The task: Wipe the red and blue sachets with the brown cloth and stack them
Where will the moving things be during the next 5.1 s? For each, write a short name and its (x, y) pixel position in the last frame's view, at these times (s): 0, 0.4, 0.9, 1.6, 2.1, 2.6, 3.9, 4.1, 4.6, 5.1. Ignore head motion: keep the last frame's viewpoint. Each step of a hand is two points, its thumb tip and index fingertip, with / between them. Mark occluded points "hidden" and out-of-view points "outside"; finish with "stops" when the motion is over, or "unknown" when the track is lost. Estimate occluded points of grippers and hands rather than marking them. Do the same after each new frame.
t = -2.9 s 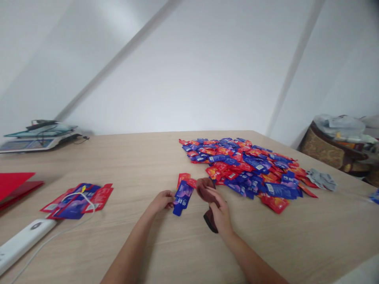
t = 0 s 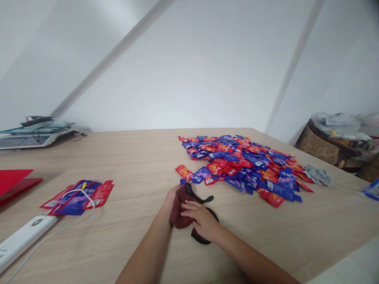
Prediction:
brown cloth: (184, 207) (193, 187) (187, 196) (189, 186) (205, 204) (182, 184) (185, 221) (190, 224) (206, 202) (206, 199)
blue sachet: hidden (188, 201) (186, 203) (184, 207) (182, 198) (180, 204) (183, 189) (182, 195) (151, 189) hidden
left hand: (185, 185)/(191, 185) (182, 182)/(189, 182) (183, 184)/(191, 185) (185, 186)/(187, 183) (181, 184)/(181, 181) (179, 183)/(186, 181) (179, 183)/(180, 180) (177, 185)/(174, 179) (159, 198)/(162, 190) unknown
right hand: (197, 223)/(179, 216) (199, 196)/(189, 186) (194, 213)/(181, 205) (193, 203)/(183, 188) (216, 211)/(206, 202) (187, 204)/(175, 189) (200, 227)/(184, 231) (204, 224)/(192, 225) (216, 208)/(207, 199) (214, 205)/(206, 195)

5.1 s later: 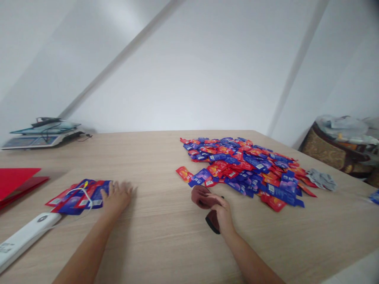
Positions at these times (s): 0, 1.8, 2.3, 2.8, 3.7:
brown cloth: (205, 201) (186, 199) (198, 194) (185, 199) (183, 190)
red sachet: (184, 174) (185, 186) (187, 199) (185, 201) (180, 206)
right hand: (213, 208)/(205, 198) (194, 215)/(180, 203) (198, 194)/(191, 187) (190, 210)/(179, 201) (184, 201)/(176, 191)

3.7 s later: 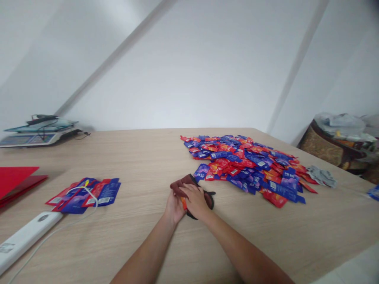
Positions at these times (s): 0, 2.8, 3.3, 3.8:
brown cloth: (185, 187) (195, 186) (193, 186) (191, 191)
left hand: (181, 188)/(186, 185) (176, 185)/(186, 185) (182, 187)/(185, 188) (187, 192)/(190, 189)
right hand: (187, 198)/(179, 188) (200, 195)/(192, 183) (198, 191)/(195, 177) (197, 203)/(190, 188)

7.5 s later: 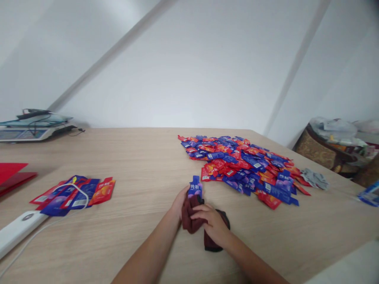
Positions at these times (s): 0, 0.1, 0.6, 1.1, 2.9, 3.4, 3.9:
brown cloth: (194, 215) (194, 222) (193, 183) (187, 190) (181, 192) (193, 183) (186, 212)
blue sachet: (195, 189) (193, 192) (193, 202) (187, 205) (180, 207) (184, 196) (183, 188)
left hand: (192, 185)/(200, 190) (190, 185)/(198, 188) (194, 198)/(195, 188) (188, 189)/(188, 187) (181, 185)/(189, 185) stops
right hand: (208, 226)/(190, 219) (209, 228)/(193, 228) (198, 191)/(188, 185) (194, 198)/(183, 189) (185, 201)/(177, 189) (197, 184)/(190, 177) (198, 222)/(181, 218)

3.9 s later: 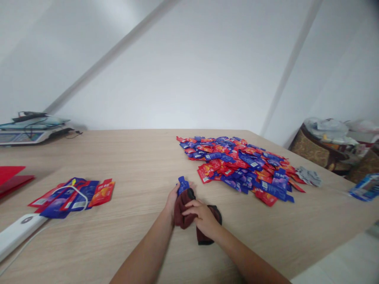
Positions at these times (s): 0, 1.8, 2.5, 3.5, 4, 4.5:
brown cloth: (186, 210) (209, 191) (221, 185) (208, 189) (198, 181) (187, 204)
blue sachet: (183, 187) (103, 185) (109, 189) stops
red sachet: hidden (205, 170) (206, 167) (197, 195) (185, 192) hidden
red sachet: hidden hidden hidden (192, 176) (196, 169) (196, 169)
left hand: (183, 183)/(190, 183) (106, 197)/(112, 187) (211, 180)/(214, 171) (200, 194)/(196, 189) (188, 189)/(188, 186) unknown
right hand: (198, 220)/(181, 216) (212, 197)/(208, 186) (222, 189)/(222, 179) (210, 193)/(208, 185) (201, 185)/(195, 175) (199, 213)/(183, 209)

